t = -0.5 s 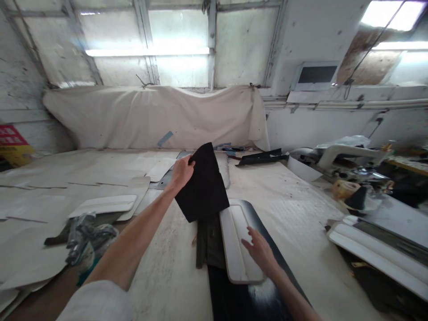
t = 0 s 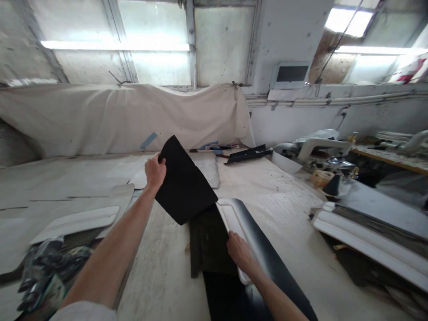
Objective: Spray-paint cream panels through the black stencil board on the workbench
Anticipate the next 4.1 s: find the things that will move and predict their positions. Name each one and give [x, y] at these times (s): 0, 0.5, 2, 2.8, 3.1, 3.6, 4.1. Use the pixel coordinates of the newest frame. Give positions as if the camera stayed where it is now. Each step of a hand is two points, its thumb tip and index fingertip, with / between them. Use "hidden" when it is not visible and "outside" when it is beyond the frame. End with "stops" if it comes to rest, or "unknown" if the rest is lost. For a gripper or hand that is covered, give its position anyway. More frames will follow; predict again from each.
black stencil board: [231, 234] [241, 263] [234, 269] [228, 253] [229, 250] [225, 243] [221, 240]
cream panel with olive fabric flap: [235, 241] [239, 241] [237, 250] [236, 247] [236, 245] [230, 243] [230, 239]
left hand: [165, 159]/[163, 155] [198, 235]/[205, 229] outside [188, 238]/[186, 236] [190, 233]/[188, 232] [188, 236]/[185, 231] [187, 236]/[183, 231]
right hand: [233, 241]/[229, 237] [239, 237]/[241, 241] [231, 256]/[223, 248] [221, 241]/[221, 226] [224, 232]/[224, 226] [225, 213]/[220, 204] [217, 209]/[209, 202]

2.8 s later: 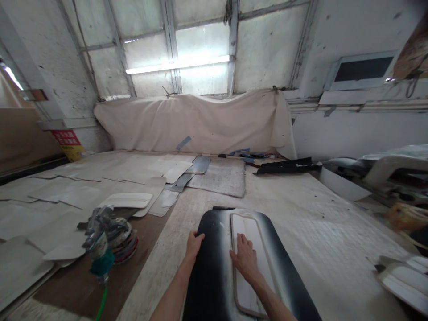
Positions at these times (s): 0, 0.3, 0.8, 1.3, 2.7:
black stencil board: [241, 266] [242, 264] [239, 255] [235, 249] [237, 265]
cream panel with olive fabric flap: [250, 263] [251, 261] [245, 256] [246, 252] [248, 259]
right hand: [234, 250]/[237, 235] [240, 242]/[240, 236] [244, 222]/[240, 212] [236, 216]/[229, 207] [239, 232]/[235, 226]

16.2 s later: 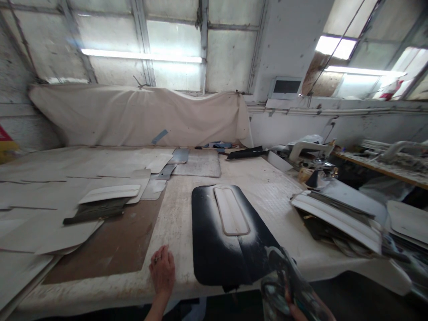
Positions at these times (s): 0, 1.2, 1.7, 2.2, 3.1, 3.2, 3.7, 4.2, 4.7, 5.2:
spray gun with teal grip and paint cup: hidden hidden hidden [268, 252] [246, 203] [248, 202] [236, 207] [241, 217] [250, 250] [247, 283]

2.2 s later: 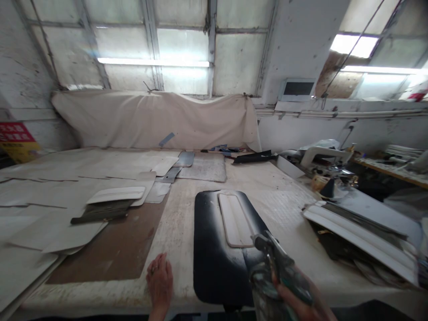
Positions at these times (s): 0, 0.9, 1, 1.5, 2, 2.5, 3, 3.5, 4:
spray gun with teal grip and paint cup: [276, 278] [251, 214] [253, 214] [239, 220] [245, 232] [254, 274] [250, 312] [255, 313] [283, 302]
right hand: [276, 275]/[271, 270] [249, 201]/[249, 202] [250, 201]/[251, 201] [238, 207]/[236, 208] [241, 217]/[240, 219] [253, 256]/[254, 258] [250, 305]/[251, 296] [253, 304]/[255, 297] [281, 296]/[280, 296]

